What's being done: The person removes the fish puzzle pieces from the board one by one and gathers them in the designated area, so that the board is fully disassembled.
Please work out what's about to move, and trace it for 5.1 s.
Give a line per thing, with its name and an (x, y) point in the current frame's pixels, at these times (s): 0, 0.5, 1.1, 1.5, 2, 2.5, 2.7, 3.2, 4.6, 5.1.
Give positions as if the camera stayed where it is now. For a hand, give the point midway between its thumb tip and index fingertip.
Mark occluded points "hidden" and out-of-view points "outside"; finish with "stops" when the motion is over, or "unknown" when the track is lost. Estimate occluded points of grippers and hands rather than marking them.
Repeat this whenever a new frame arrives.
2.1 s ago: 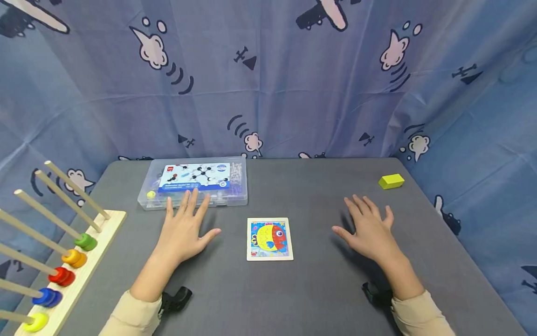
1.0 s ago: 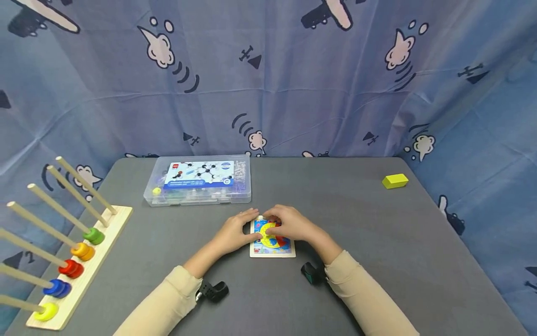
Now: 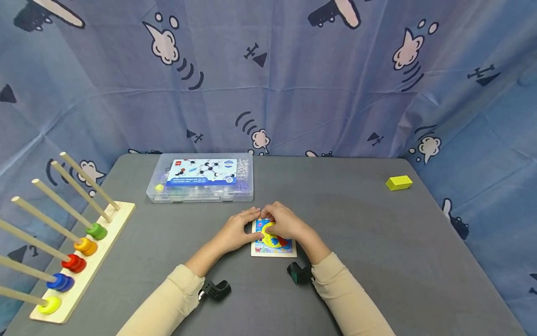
blue corner puzzle piece with yellow patch: (262, 224) (263, 223) (280, 213) (305, 207) (315, 209) stops
right hand: (273, 225) (273, 223) (290, 213) (316, 205) (327, 207) (326, 209) (327, 208) (322, 202) (276, 228) (279, 224)

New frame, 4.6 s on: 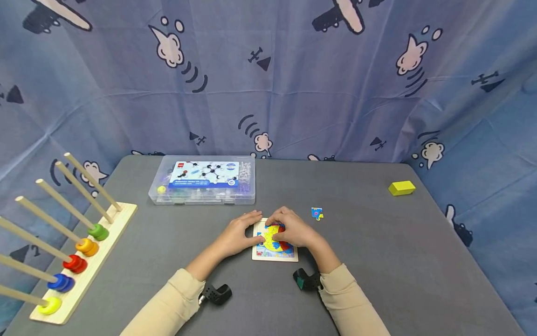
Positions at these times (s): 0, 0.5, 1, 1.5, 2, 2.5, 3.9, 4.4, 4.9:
yellow, red and blue edge puzzle piece: (274, 228) (274, 226) (274, 226) (275, 226) (291, 218) (324, 213) (336, 213) stops
right hand: (278, 232) (281, 227) (282, 225) (282, 225) (300, 217) (332, 211) (347, 210) (314, 212) (293, 223)

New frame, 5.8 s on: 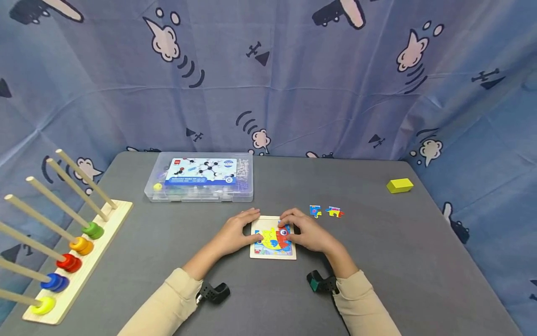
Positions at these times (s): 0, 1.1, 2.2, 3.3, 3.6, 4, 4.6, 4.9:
corner puzzle piece with fish eye: (284, 228) (285, 226) (316, 215) (352, 214) stops
right hand: (290, 232) (292, 225) (324, 212) (362, 212) (363, 213) (363, 210) (323, 207) (292, 219)

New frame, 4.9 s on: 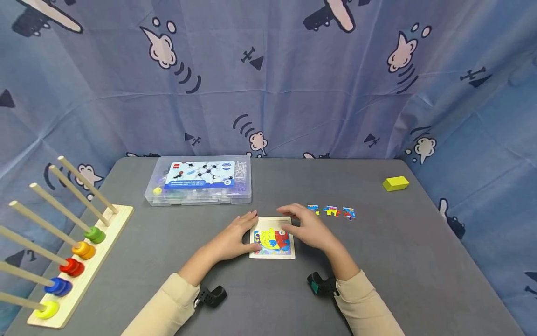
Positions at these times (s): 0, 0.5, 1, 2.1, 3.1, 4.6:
puzzle piece with fish tail: (261, 237) (261, 237) (262, 237) (272, 229) (317, 226) (316, 226)
right hand: (289, 218) (267, 235) (267, 237) (278, 229) (322, 226) (291, 231)

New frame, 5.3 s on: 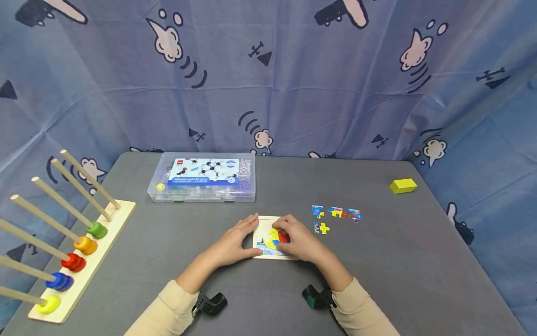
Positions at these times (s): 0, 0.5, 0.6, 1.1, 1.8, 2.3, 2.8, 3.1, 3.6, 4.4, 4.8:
yellow fish body puzzle piece: (274, 236) (274, 236) (275, 235) (275, 235) (299, 229) (329, 226) (338, 227) stops
right hand: (284, 235) (284, 236) (284, 235) (284, 233) (308, 226) (339, 223) (348, 226) (348, 226) (351, 224) (322, 227) (303, 233)

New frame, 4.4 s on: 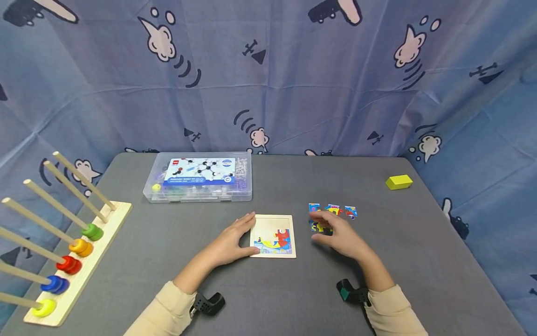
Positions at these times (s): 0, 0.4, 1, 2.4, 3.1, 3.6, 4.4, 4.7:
red fish mouth puzzle piece: (283, 236) (283, 236) (283, 236) (302, 230) (351, 227) (353, 229) (351, 228) hidden
right hand: (319, 225) (300, 231) (290, 238) (309, 230) (357, 226) (360, 228) (358, 224) (338, 225)

